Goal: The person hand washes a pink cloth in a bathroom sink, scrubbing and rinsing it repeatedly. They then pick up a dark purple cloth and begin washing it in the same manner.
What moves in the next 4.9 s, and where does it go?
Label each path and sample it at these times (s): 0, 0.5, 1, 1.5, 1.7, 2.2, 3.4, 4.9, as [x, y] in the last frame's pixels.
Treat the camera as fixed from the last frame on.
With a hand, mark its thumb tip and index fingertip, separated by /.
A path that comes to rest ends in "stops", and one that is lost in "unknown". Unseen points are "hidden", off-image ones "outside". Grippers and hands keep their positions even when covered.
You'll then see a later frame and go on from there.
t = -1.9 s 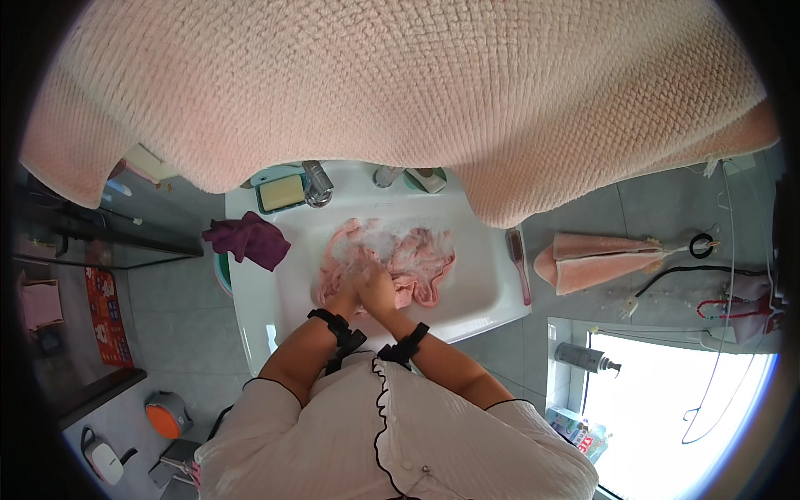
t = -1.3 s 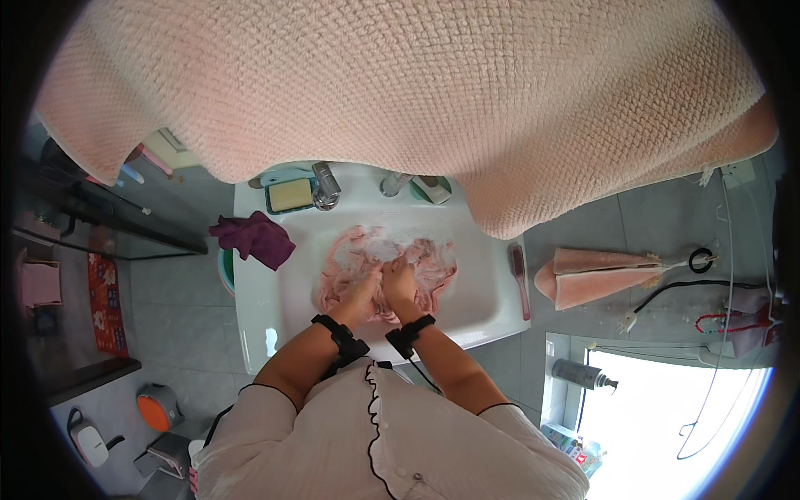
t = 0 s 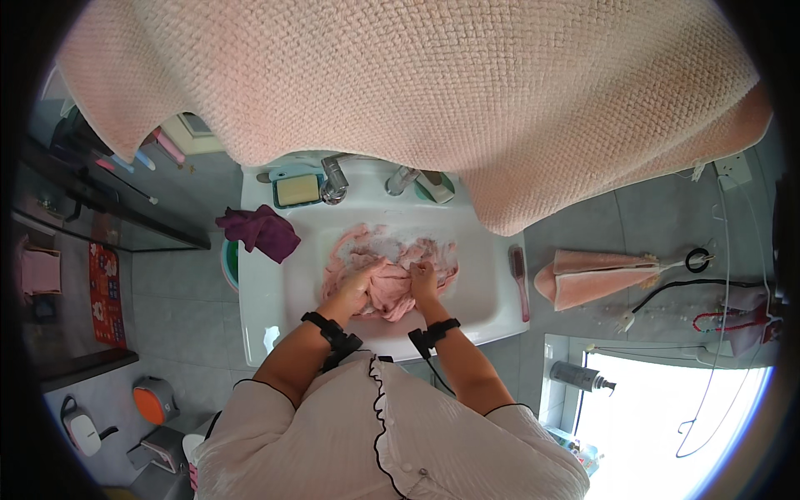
wet pink cloth: [395, 278] [399, 266] [388, 274] [399, 267] [406, 262] [403, 264] [399, 261] [420, 285]
left hand: [376, 259]/[381, 260] [375, 258]/[388, 262] [369, 247]/[379, 254] [364, 260]/[367, 262] [377, 255]/[386, 261] [378, 264]/[386, 273] [384, 265]/[395, 269] [344, 215]/[333, 219]
right hand: [407, 268]/[409, 267] [368, 270]/[374, 266] [388, 271]/[391, 273] [368, 282]/[369, 274] [376, 268]/[381, 265] [374, 270]/[381, 269] [374, 274]/[378, 272] [500, 256]/[500, 254]

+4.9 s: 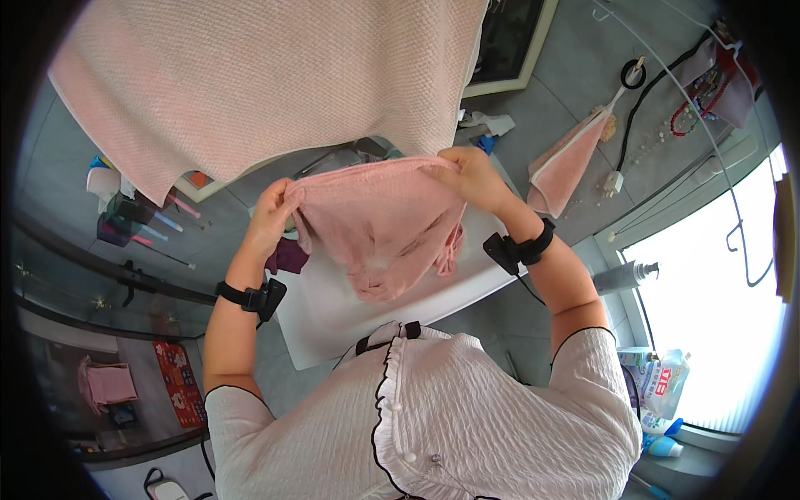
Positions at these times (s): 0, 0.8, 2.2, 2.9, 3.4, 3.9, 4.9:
wet pink cloth: [379, 222] [404, 237] [420, 241] [418, 236] [420, 239] [412, 241] [405, 241]
left hand: [303, 191]/[300, 199] [357, 229]/[362, 227] [382, 245]/[398, 246] [373, 233]/[388, 232] [377, 238]/[390, 235] [378, 233]/[388, 230] [350, 238]/[347, 225]
right hand: [431, 173]/[439, 174] [428, 224]/[436, 212] [385, 265]/[386, 254] [376, 256]/[382, 249] [370, 255]/[377, 254] [387, 248]/[385, 246] [452, 217]/[445, 212]

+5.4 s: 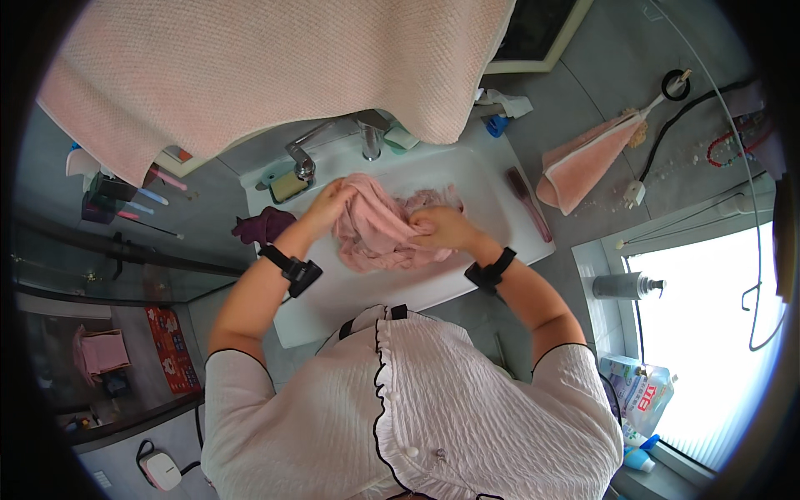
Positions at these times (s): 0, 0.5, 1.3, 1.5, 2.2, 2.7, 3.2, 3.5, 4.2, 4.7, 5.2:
wet pink cloth: [385, 227] [412, 222] [409, 217] [400, 228] [392, 223] [400, 220] [396, 232] [403, 230] [395, 218] [404, 219] [406, 214]
left hand: [354, 189]/[363, 186] [382, 221]/[394, 219] [385, 221]/[397, 223] [384, 217]/[395, 220] [387, 216]/[397, 217] [389, 221]/[400, 223] [382, 215]/[390, 218] [381, 243]/[377, 241] [384, 223]/[391, 226] [378, 218]/[391, 225] [376, 216]/[385, 215]
right hand: [417, 237]/[411, 217] [378, 223]/[383, 211] [379, 228]/[384, 224] [391, 228]/[394, 225] [383, 222]/[389, 217] [387, 246]/[389, 234] [400, 222]/[407, 220] [422, 212]/[425, 201] [379, 225]/[387, 222] [374, 235]/[382, 231] [371, 235]/[376, 225]

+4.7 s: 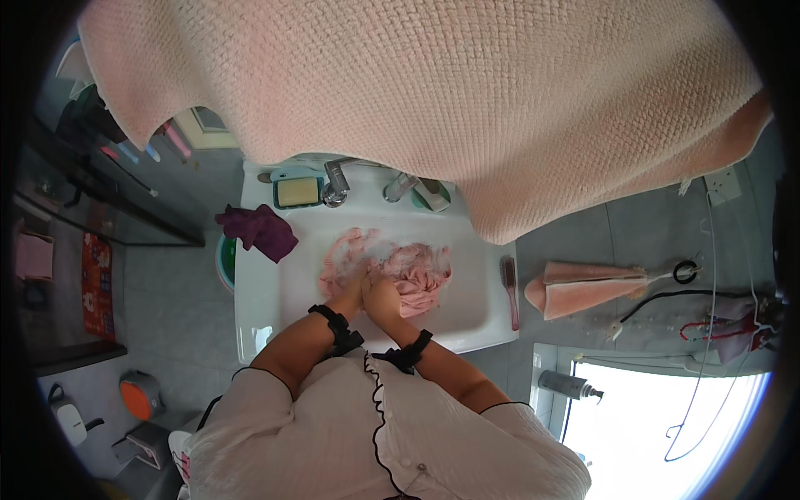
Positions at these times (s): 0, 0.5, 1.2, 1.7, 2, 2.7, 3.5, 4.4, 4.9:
wet pink cloth: [400, 271] [406, 269] [388, 283] [441, 288] [471, 281] [402, 286] [414, 277] stops
left hand: [375, 260]/[383, 271] [375, 259]/[384, 261] [366, 245]/[365, 248] [380, 217]/[375, 206] [434, 180]/[425, 160] [367, 285]/[369, 272] [375, 253]/[386, 255] [373, 255]/[381, 257] [370, 257]/[384, 261]
right hand: [367, 277]/[374, 275] [367, 278]/[374, 269] [412, 302]/[414, 286] [513, 282]/[527, 269] [539, 270]/[550, 254] [413, 272]/[412, 267] [376, 262]/[395, 257] [359, 278]/[376, 260] [379, 271]/[387, 268]

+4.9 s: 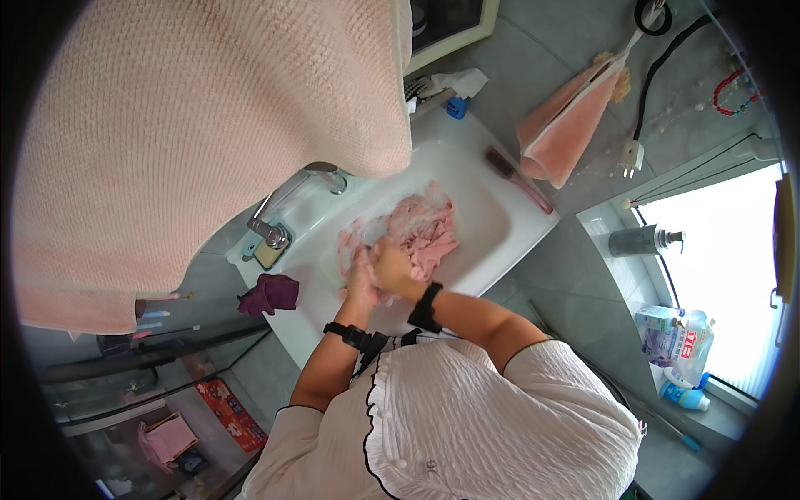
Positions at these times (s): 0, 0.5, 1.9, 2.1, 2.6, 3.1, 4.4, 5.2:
left hand: [360, 250]/[378, 243] [350, 255]/[357, 239] [365, 240]/[385, 242] [363, 243]/[377, 240] [354, 243]/[376, 240] [367, 246]/[368, 237] [349, 249]/[373, 246] [370, 248]/[384, 238]
right hand: [367, 259]/[375, 250] [352, 274]/[358, 265] [379, 262]/[384, 249] [370, 262]/[378, 249] [385, 253]/[390, 249] [369, 259]/[376, 248] [397, 258]/[400, 246] [366, 263]/[372, 253]

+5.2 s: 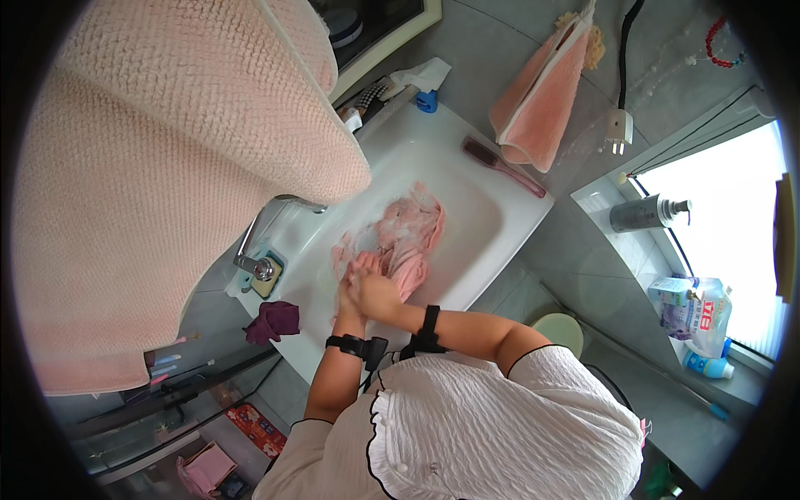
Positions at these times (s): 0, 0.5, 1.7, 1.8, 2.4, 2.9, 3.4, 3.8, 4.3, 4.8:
wet pink cloth: [399, 242] [392, 243] [395, 250] [394, 248] [384, 259] [392, 246] stops
left hand: [359, 263]/[372, 250] [354, 267]/[370, 252] [352, 260]/[369, 252] [355, 259]/[372, 252] [345, 269]/[348, 263] [348, 268]/[353, 253] [364, 259]/[380, 251] [366, 261]/[380, 257] [350, 268]/[364, 263] [365, 260]/[379, 256]
right hand: [358, 278]/[363, 268] [372, 261]/[378, 255] [347, 293]/[349, 282] [359, 281]/[361, 271] [401, 286]/[399, 275] [355, 285]/[355, 275] [365, 276]/[368, 268] [357, 282]/[364, 278] [362, 282]/[361, 274] [365, 276]/[368, 272]

